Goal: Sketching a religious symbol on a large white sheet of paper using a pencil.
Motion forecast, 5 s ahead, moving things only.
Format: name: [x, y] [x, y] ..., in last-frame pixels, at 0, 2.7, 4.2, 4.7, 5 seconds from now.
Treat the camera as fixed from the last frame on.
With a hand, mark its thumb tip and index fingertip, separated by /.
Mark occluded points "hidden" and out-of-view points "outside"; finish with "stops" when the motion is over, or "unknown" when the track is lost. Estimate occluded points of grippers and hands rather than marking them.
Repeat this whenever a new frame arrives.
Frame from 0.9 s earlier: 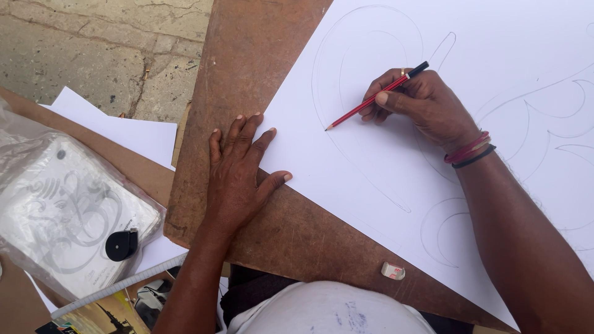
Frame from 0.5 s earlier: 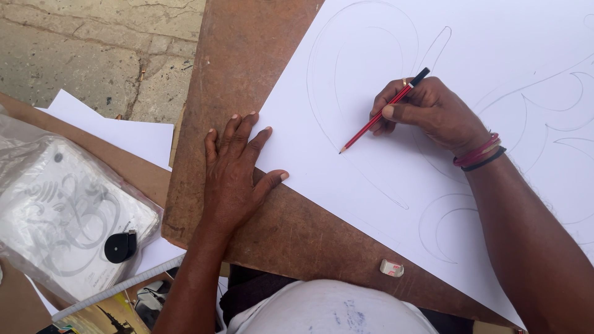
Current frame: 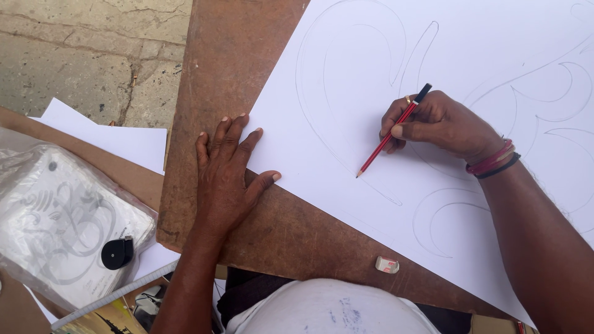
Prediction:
red pencil with black end: [394, 131] outside hidden [346, 128] [341, 143]
small white eraser: [387, 265] hidden [249, 225] [254, 219] [257, 213]
large white sheet with pencil sketch: [466, 130] [487, 104] [378, 179] [397, 180] [397, 180]
left hand: [280, 176]/[258, 135] [376, 292]/[380, 285] [259, 235]/[262, 219] [263, 227]/[263, 216] [264, 223]/[265, 212]
right hand: [395, 130]/[388, 135] [554, 224]/[549, 222] unknown

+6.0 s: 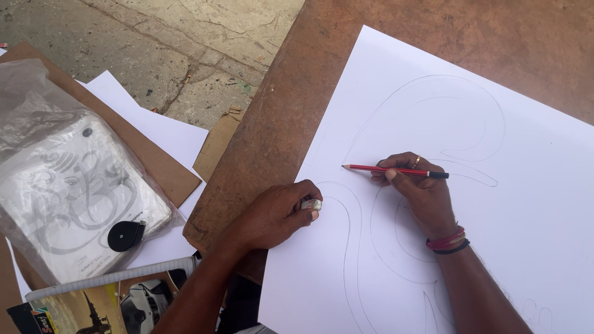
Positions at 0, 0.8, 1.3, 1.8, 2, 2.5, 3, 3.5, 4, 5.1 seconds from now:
red pencil with black end: [395, 171] [405, 143] [409, 130] [417, 122] [409, 127] [415, 122] [423, 114] [429, 111] [434, 110] [466, 105]
right hand: [389, 170]/[384, 165] [397, 143]/[392, 138] [402, 130]/[396, 128] [409, 121]/[404, 118] [405, 126]/[399, 122] [410, 119]/[405, 116] [418, 111]/[413, 108] [425, 108]/[419, 106] [429, 106]/[423, 104] [462, 98]/[457, 98]

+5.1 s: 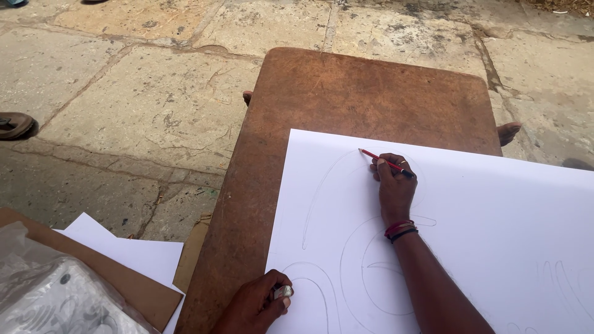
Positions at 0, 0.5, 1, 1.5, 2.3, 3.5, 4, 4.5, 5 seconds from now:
red pencil with black end: [386, 163] [389, 163] [391, 163] [406, 165] [375, 165] [369, 168] [364, 173] [358, 181] [353, 190]
right hand: [381, 159]/[378, 159] [385, 159]/[382, 159] [389, 160]/[387, 159] [403, 160]/[400, 159] [373, 163]/[366, 162] [366, 166]/[359, 166] [361, 172]/[354, 171] [356, 179]/[348, 179] [350, 188]/[343, 189]

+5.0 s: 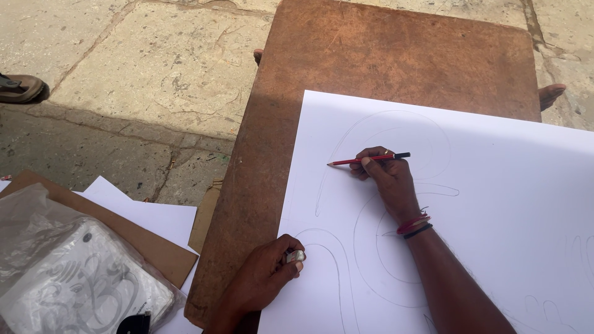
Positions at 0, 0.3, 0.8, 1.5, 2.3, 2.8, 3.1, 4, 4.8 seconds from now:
red pencil with black end: [368, 160] [365, 168] [361, 177] [360, 183] [356, 198] [357, 201] [357, 201] hidden [488, 274]
small white eraser: [295, 257] [295, 257] [296, 257] [295, 256] [294, 257] [295, 257] [294, 257] [295, 263] [307, 273]
large white sheet with pencil sketch: [440, 228] [440, 228] [440, 228] [440, 228] [440, 228] [440, 228] [440, 228] [440, 228] [446, 190]
left hand: [300, 265]/[302, 256] [300, 264]/[301, 256] [301, 265]/[301, 256] [301, 266]/[301, 256] [301, 266]/[300, 256] [301, 266]/[300, 256] [301, 265]/[301, 256] [302, 269]/[301, 263] [312, 281]/[310, 273]
right hand: [366, 158]/[358, 159] [362, 167]/[353, 169] [359, 174]/[351, 179] [357, 183]/[349, 188] [353, 198]/[345, 201] stops

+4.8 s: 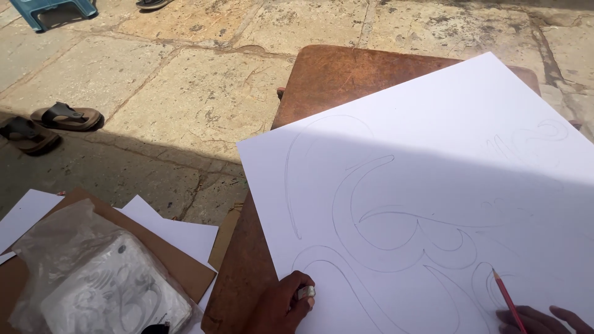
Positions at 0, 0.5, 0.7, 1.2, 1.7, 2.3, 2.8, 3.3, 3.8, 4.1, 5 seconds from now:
red pencil with black end: [509, 302] [479, 285] [462, 275] [385, 214] [376, 208] [374, 207] stops
small white eraser: [306, 292] [332, 281] [343, 276] [289, 231] [301, 154] [300, 165] [305, 204] [325, 239] [348, 262] [365, 275] [298, 201]
large white sheet with pencil sketch: [445, 209] [426, 193] [420, 197] [408, 198] [440, 213] stops
left hand: [311, 300]/[310, 292] outside [346, 285]/[349, 274] [287, 233]/[296, 223] [301, 151]/[300, 148] [300, 163]/[300, 163] [306, 204]/[300, 205] [324, 240]/[320, 240] [346, 265]/[343, 262] [363, 278]/[359, 272] [302, 201]/[297, 198]
right hand: outside/[506, 328] [529, 280]/[529, 270] [444, 286]/[445, 271] [372, 232]/[369, 216] [361, 230]/[365, 208] [352, 237]/[366, 207] [350, 237]/[364, 208] stops

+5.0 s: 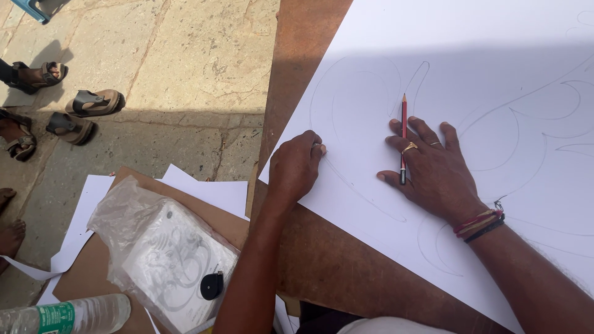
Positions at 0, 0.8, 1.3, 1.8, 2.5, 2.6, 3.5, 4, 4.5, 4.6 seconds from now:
red pencil with black end: [404, 138] [403, 138] [402, 143] [407, 163] [421, 138] stops
small white eraser: [317, 147] [339, 170] [389, 218] [295, 200] [336, 178] [345, 182] [315, 139] [353, 182] [365, 193] [348, 178]
left hand: [321, 146]/[316, 144] [341, 166]/[336, 172] [385, 225]/[382, 217] [296, 203]/[295, 194] [340, 181]/[335, 174] [348, 184]/[341, 177] [319, 141]/[312, 138] [354, 188]/[347, 185] [366, 199]/[357, 196] [350, 182]/[343, 178]
right hand: [381, 176]/[393, 144] [380, 175]/[394, 141] [382, 175]/[393, 144] [379, 202]/[389, 164] [402, 172]/[407, 141] stops

